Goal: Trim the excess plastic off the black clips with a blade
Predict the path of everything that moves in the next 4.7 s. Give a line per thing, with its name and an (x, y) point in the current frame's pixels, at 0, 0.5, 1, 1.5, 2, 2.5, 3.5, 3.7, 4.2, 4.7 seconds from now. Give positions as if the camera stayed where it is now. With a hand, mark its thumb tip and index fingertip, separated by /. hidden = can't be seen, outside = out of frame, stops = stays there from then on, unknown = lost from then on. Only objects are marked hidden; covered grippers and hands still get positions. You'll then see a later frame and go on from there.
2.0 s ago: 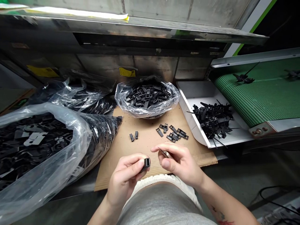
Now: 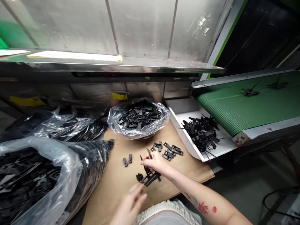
utility knife: (150, 154) (149, 166) (161, 177) (239, 172) hidden (184, 173) (184, 185) (190, 173) (169, 175) (167, 175)
black plastic runner with branches: (146, 174) (142, 173) (148, 172) (213, 158) hidden hidden hidden hidden hidden hidden
long black clip with square hole: (152, 179) (147, 182) (153, 174) (152, 176) (151, 178) (150, 181) (153, 186) (154, 187) (152, 188) (146, 185)
black hooked clip: (140, 178) (139, 175) (138, 172) stops
left hand: (144, 193)/(147, 187) (143, 186)/(146, 187) (139, 187)/(140, 192) unknown
right hand: (142, 163)/(142, 167) (139, 170)/(140, 166) (151, 176)/(152, 174) (230, 158)/(225, 158) unknown

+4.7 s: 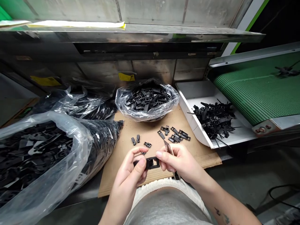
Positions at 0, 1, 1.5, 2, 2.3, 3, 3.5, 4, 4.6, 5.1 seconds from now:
utility knife: (171, 156) (210, 172) (198, 167) (203, 166) (202, 163) (182, 160) (180, 160) (182, 159) (179, 158) (173, 158)
long black clip with square hole: (148, 163) (149, 167) (146, 167) (147, 167) (145, 166) (147, 159) (149, 159) (154, 159) (153, 159) (151, 166)
left hand: (147, 154)/(147, 151) (150, 161)/(150, 168) (144, 160)/(146, 164) (146, 164)/(147, 170) (143, 163)/(144, 167) (149, 155)/(153, 154) (146, 164)/(153, 155) (149, 163)/(156, 156) (149, 164)/(156, 156) (150, 165)/(158, 166)
right hand: (156, 154)/(163, 169) (173, 172)/(166, 171) (173, 171)/(165, 168) (169, 175)/(164, 172) (169, 171)/(169, 172) (166, 165)/(160, 155) (161, 163)/(156, 160) (162, 162)/(159, 162) (160, 159)/(158, 163) (162, 159)/(162, 165)

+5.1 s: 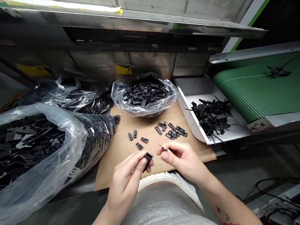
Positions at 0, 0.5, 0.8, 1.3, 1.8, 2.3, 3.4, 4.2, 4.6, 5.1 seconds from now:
utility knife: (170, 153) (168, 151) (167, 158) (171, 155) (176, 175) (170, 160) (179, 167) (194, 154) (209, 158) (215, 160)
long black clip with square hole: (147, 161) (146, 164) (149, 166) (155, 163) hidden hidden hidden hidden hidden hidden
black hooked clip: (139, 146) (139, 146) (139, 146) (139, 146) (139, 146) (147, 148) (156, 164) (169, 154) (184, 155) (196, 159)
left hand: (146, 160)/(154, 161) (146, 162)/(152, 170) (152, 159)/(156, 171) (159, 157)/(163, 170) (147, 114)/(146, 107) (145, 151)/(148, 146) (153, 168)/(159, 159) (162, 150)/(166, 150) (184, 158)/(185, 152) (191, 162)/(198, 156)
right hand: (158, 154)/(158, 160) (154, 147)/(156, 151) (153, 154)/(152, 155) (158, 143)/(160, 147) (167, 156)/(162, 160) (165, 158)/(158, 154) (165, 161)/(166, 175) (184, 149)/(179, 152) (198, 155)/(191, 159) (203, 160)/(197, 167)

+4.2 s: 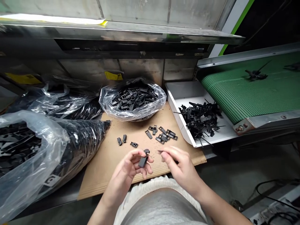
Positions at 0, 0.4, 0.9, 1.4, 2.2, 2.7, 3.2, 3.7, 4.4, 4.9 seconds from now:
utility knife: (172, 159) (185, 162) (191, 165) (193, 162) (168, 161) (141, 182) (126, 174) (126, 175) (135, 158) (133, 160)
black hooked clip: (144, 159) (164, 160) (176, 163) (169, 163) (138, 171) (112, 167) (93, 168) (85, 171) (102, 168) (94, 172)
left hand: (136, 156)/(144, 155) (162, 163)/(163, 157) (168, 167)/(173, 160) (165, 165)/(164, 160) (144, 173)/(147, 170) (121, 171)/(125, 162) (111, 172)/(114, 162) (105, 174)/(110, 165) (116, 171)/(120, 162) (114, 174)/(117, 163)
right hand: (162, 154)/(158, 157) (174, 159)/(168, 164) (178, 165)/(173, 172) (184, 164)/(172, 157) (153, 164)/(147, 157) (134, 176)/(123, 173) (122, 173)/(115, 163) (117, 174)/(107, 176) (117, 161)/(124, 160) (115, 165)/(114, 158)

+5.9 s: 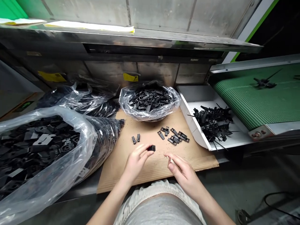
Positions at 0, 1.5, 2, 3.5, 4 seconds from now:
utility knife: (174, 164) (170, 175) (166, 168) (174, 187) (172, 175)
black hooked clip: (151, 148) (146, 174) (148, 167) (143, 173) (143, 172)
left hand: (152, 150)/(152, 147) (142, 181)/(149, 170) (145, 173)/(147, 165) (145, 178)/(150, 173) (145, 175)/(149, 172)
right hand: (167, 165)/(162, 159) (156, 170)/(153, 181) (151, 172)/(154, 178) (163, 180)/(154, 184) (156, 177)/(150, 179)

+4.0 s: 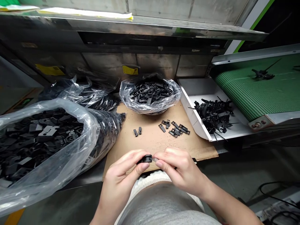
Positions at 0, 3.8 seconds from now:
utility knife: (173, 161) (173, 125)
left hand: (148, 161)/(151, 158) (135, 158)/(139, 156)
right hand: (158, 162)/(152, 165) (164, 126)/(164, 127)

